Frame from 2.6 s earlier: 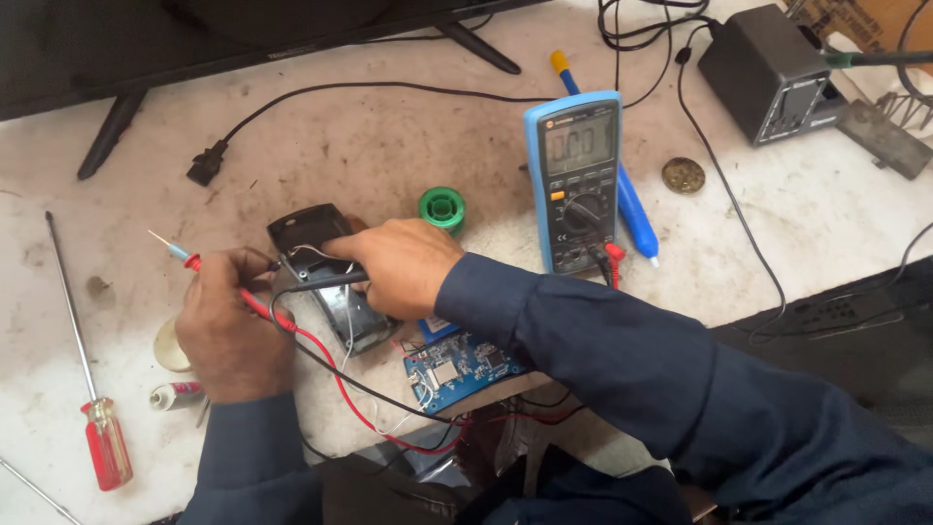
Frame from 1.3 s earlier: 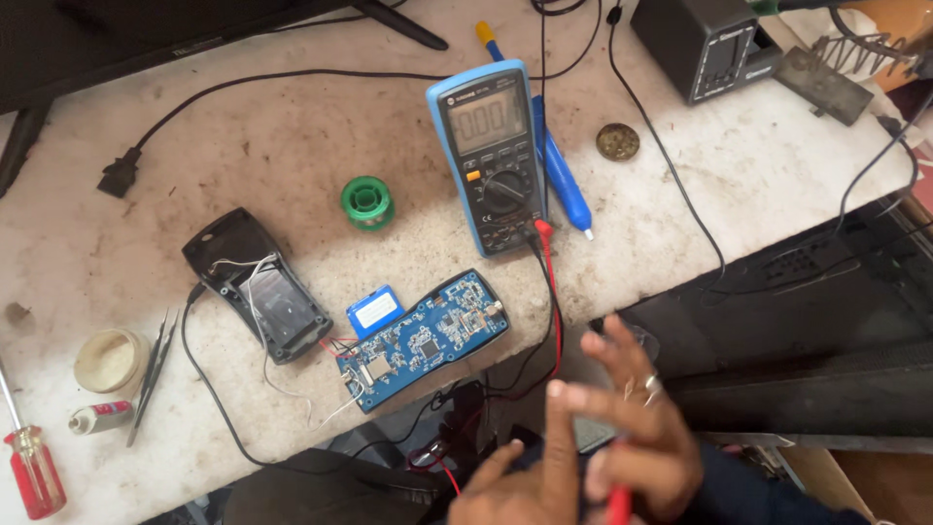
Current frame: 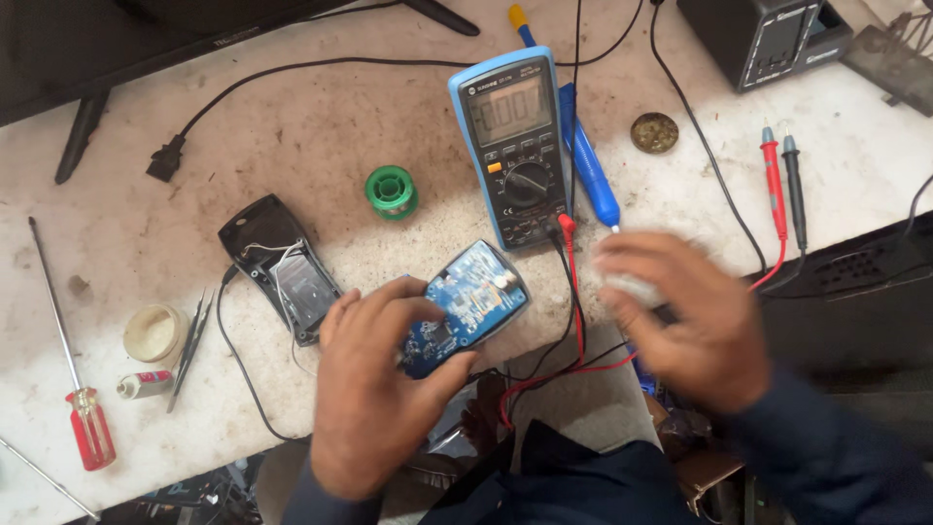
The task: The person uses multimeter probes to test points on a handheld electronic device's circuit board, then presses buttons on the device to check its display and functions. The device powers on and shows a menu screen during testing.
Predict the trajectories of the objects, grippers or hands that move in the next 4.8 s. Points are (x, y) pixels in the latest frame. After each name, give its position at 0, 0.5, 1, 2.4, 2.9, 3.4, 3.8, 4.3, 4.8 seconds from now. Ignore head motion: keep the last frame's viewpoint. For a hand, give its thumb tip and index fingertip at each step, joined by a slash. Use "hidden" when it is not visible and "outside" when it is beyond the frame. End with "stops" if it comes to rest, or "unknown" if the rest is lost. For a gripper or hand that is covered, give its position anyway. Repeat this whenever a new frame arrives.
black handheld signal meter with orange buttons: (445, 314) (352, 295) (310, 280) (259, 287) (246, 285) (234, 281) (231, 280) (223, 278) (218, 263)
left hand: (462, 360)/(434, 312) (206, 332)/(233, 312) (86, 377)/(21, 331) (60, 352)/(59, 327) (18, 347)/(18, 322) outside outside outside outside
right hand: (610, 292)/(608, 260) (274, 333)/(262, 293) (179, 276)/(176, 260) (75, 275)/(93, 265) (32, 262)/(44, 253) (2, 253)/(16, 248) outside/(2, 245) outside outside

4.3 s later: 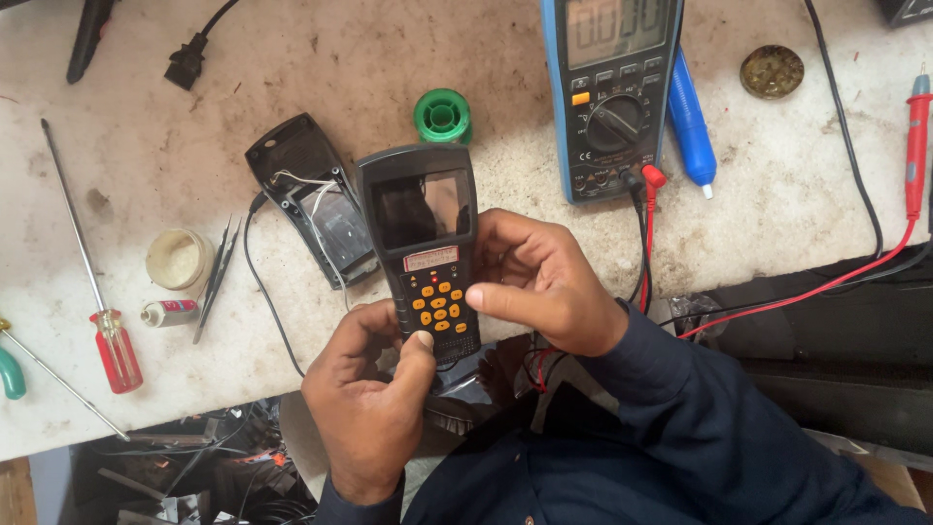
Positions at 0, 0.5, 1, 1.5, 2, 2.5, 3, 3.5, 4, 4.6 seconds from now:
black handheld signal meter with orange buttons: (423, 254) (414, 236) (406, 226) (384, 218) (375, 213) (368, 212) (357, 210) (346, 208) (337, 200) (336, 198)
left hand: (421, 335)/(413, 315) (411, 322)/(400, 297) (377, 314)/(381, 285) (387, 309)/(372, 279) (373, 307)/(361, 275) (369, 308)/(359, 276) (358, 304)/(351, 274) (351, 306)/(341, 275) (337, 302)/(328, 267) (340, 299)/(332, 267)
right hand: (475, 298)/(450, 256) (457, 313)/(431, 236) (443, 296)/(410, 205) (433, 298)/(397, 194) (425, 281)/(388, 194) (418, 281)/(382, 194) (409, 279)/(369, 193) (399, 279)/(361, 185) (391, 272)/(350, 179) (391, 270)/(351, 173)

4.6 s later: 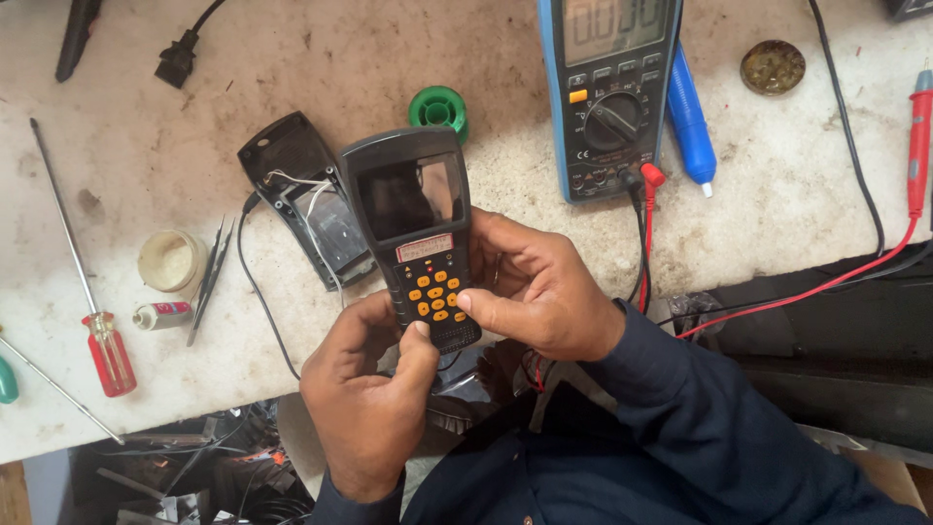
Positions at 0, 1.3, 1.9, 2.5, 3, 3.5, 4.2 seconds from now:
left hand: (420, 325)/(411, 297) (435, 325)/(423, 297) (432, 323)/(424, 297) (435, 323)/(426, 296) (435, 324)/(425, 297) (434, 324)/(425, 300) (432, 329)/(422, 320)
right hand: (469, 303)/(432, 219) (487, 306)/(448, 226) (482, 303)/(443, 235) stops

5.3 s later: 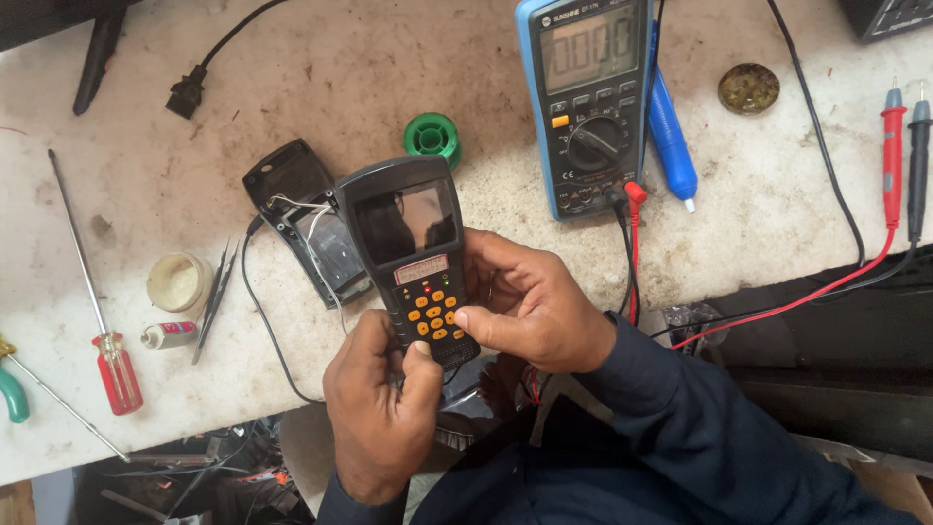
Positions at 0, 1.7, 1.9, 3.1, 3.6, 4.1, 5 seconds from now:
black handheld signal meter with orange buttons: (413, 262) (395, 261) (395, 266) (395, 250) (364, 238) (382, 241) (385, 245)
right hand: (465, 321)/(428, 248) (437, 295)/(413, 256) (438, 298)/(414, 259) (437, 284)/(413, 235) (409, 265)/(382, 217) (424, 272)/(400, 223) (420, 297)/(397, 224)

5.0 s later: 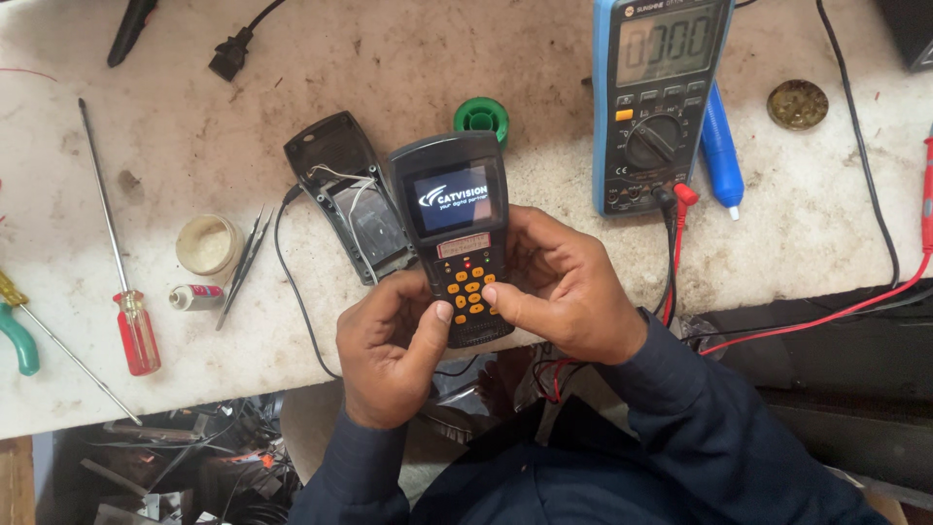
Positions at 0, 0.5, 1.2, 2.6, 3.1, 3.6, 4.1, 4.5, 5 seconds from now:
right hand: (491, 293)/(473, 223) (486, 289)/(469, 210) (491, 297)/(472, 220) (486, 294)/(469, 212) (486, 291)/(463, 207) stops

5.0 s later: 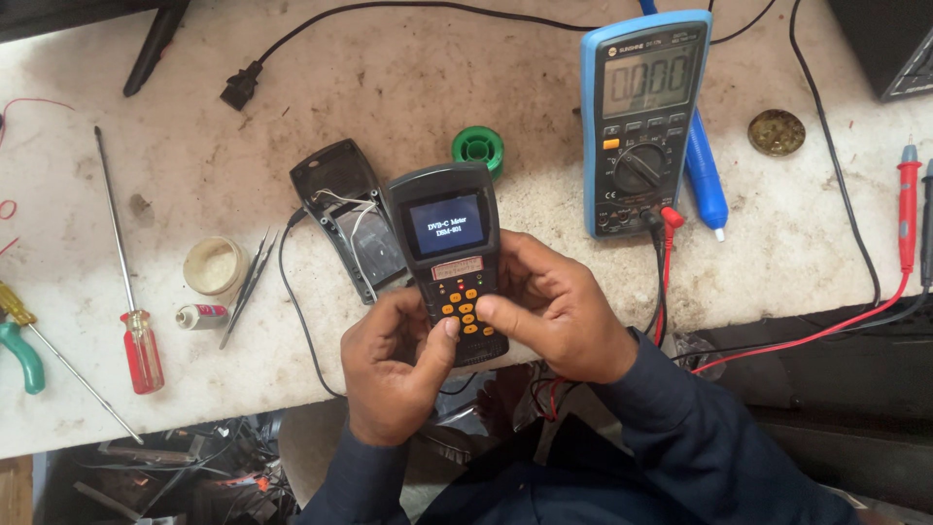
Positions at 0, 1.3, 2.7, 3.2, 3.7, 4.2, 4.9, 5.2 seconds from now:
right hand: (487, 305)/(466, 244) (493, 285)/(467, 244) (487, 315)/(466, 246) (490, 313)/(468, 247) (489, 315)/(466, 243) (501, 314)/(468, 239) (491, 295)/(471, 262) (491, 293)/(467, 255)

